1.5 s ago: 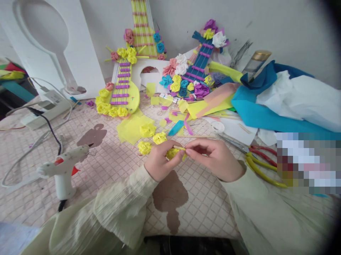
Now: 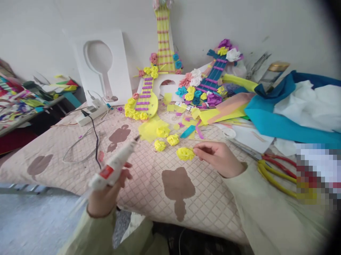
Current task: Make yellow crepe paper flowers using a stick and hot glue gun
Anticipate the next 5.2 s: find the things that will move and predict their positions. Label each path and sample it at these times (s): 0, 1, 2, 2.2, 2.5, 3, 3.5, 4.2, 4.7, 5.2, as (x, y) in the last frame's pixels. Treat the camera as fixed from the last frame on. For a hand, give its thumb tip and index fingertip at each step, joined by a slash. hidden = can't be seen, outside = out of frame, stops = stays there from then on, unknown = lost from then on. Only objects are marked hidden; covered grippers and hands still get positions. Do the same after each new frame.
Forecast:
white hot glue gun: (111, 172) (172, 186) (174, 186) (174, 186) (174, 186) (173, 186) (172, 185) (113, 151) stops
left hand: (127, 171)/(127, 167) (168, 185)/(170, 182) (168, 183)/(169, 183) (168, 182)/(170, 183) (169, 183)/(170, 183) (168, 183)/(169, 182) (169, 185)/(169, 181) (123, 156)/(117, 164) (120, 177)/(115, 174) (194, 160)/(189, 155)

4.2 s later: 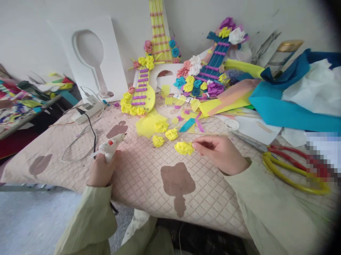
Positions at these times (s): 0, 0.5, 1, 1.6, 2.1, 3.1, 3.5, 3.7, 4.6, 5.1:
yellow crepe paper flower: (184, 148) (183, 149) (182, 150) (181, 151) (180, 150) (176, 147) stops
thin wooden stick: (193, 143) (192, 143) (192, 144) (190, 146) (190, 146) (190, 145) (197, 149) (195, 149) stops
left hand: (120, 153)/(114, 161) (115, 176)/(109, 173) (192, 155)/(187, 150) (191, 155)/(187, 152) (191, 153)/(187, 153) (184, 147)/(182, 147) (184, 148)/(183, 149) (184, 148)/(183, 149) (180, 146)/(179, 145) (181, 147)/(179, 146)
right hand: (193, 145)/(192, 147) (192, 145)/(191, 149) (191, 146)/(190, 149) (190, 148)/(189, 149) (190, 149)/(190, 149) (194, 147)/(189, 146) (194, 148)/(183, 144) (195, 148)/(182, 145) stops

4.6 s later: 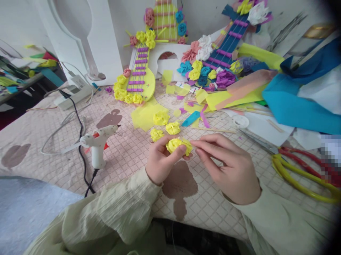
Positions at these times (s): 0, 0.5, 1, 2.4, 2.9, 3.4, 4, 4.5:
yellow crepe paper flower: (179, 147) (179, 147) (178, 147) (175, 138) (175, 141) (175, 131) (182, 137) (207, 130)
thin wooden stick: (202, 151) (202, 152) (202, 152) (201, 144) (201, 147) (202, 141) (206, 129) hidden
left hand: (187, 145)/(185, 144) (187, 146)/(184, 144) (186, 148)/(185, 144) (179, 139)/(179, 136) (181, 141)/(180, 138) (178, 133)/(175, 129) (185, 142)/(182, 129) (182, 166)/(184, 166)
right hand: (203, 150)/(189, 145) (201, 151)/(189, 146) (201, 152)/(189, 146) (203, 146)/(192, 142) (206, 148)/(190, 147) (203, 143)/(194, 138) (210, 137)/(204, 127) (212, 130)/(207, 126)

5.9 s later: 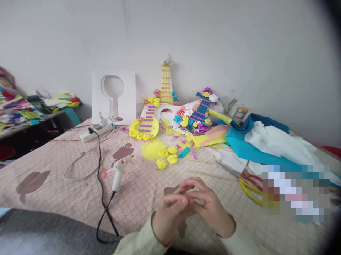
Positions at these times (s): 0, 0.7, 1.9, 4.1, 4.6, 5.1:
left hand: (186, 199)/(192, 205) (208, 227)/(209, 222) (176, 181)/(180, 178) (179, 188)/(186, 188) stops
right hand: (184, 203)/(177, 200) (197, 215)/(190, 211) (214, 178)/(212, 182) unknown

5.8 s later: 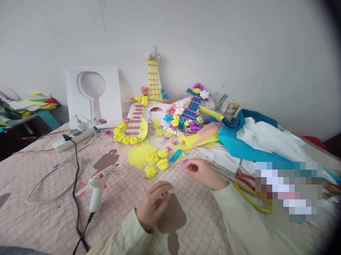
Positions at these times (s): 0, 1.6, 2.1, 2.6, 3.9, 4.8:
purple crepe paper strip: (185, 164) (174, 207) stops
yellow crepe paper sheet: (194, 140) (194, 140) (194, 140) (194, 140) (191, 130) (190, 136)
left hand: (168, 196)/(173, 189) (171, 202)/(172, 207) (171, 202)/(172, 206) (172, 202)/(172, 206) (172, 203)/(173, 207) (172, 205)/(174, 208)
right hand: (186, 170)/(185, 173) (198, 139)/(197, 136) (195, 142)/(195, 138) (191, 144)/(190, 140) (199, 137)/(198, 133) (202, 138)/(202, 136)

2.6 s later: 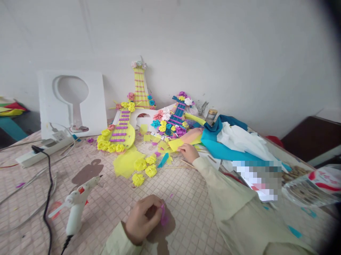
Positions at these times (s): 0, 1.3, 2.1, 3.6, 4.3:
yellow crepe paper sheet: (177, 144) (177, 136) (177, 141) (178, 129) (177, 131)
right hand: (178, 148)/(177, 145) (185, 142)/(184, 138) (187, 143)/(188, 140) (175, 141)/(174, 137) (176, 143)/(175, 139)

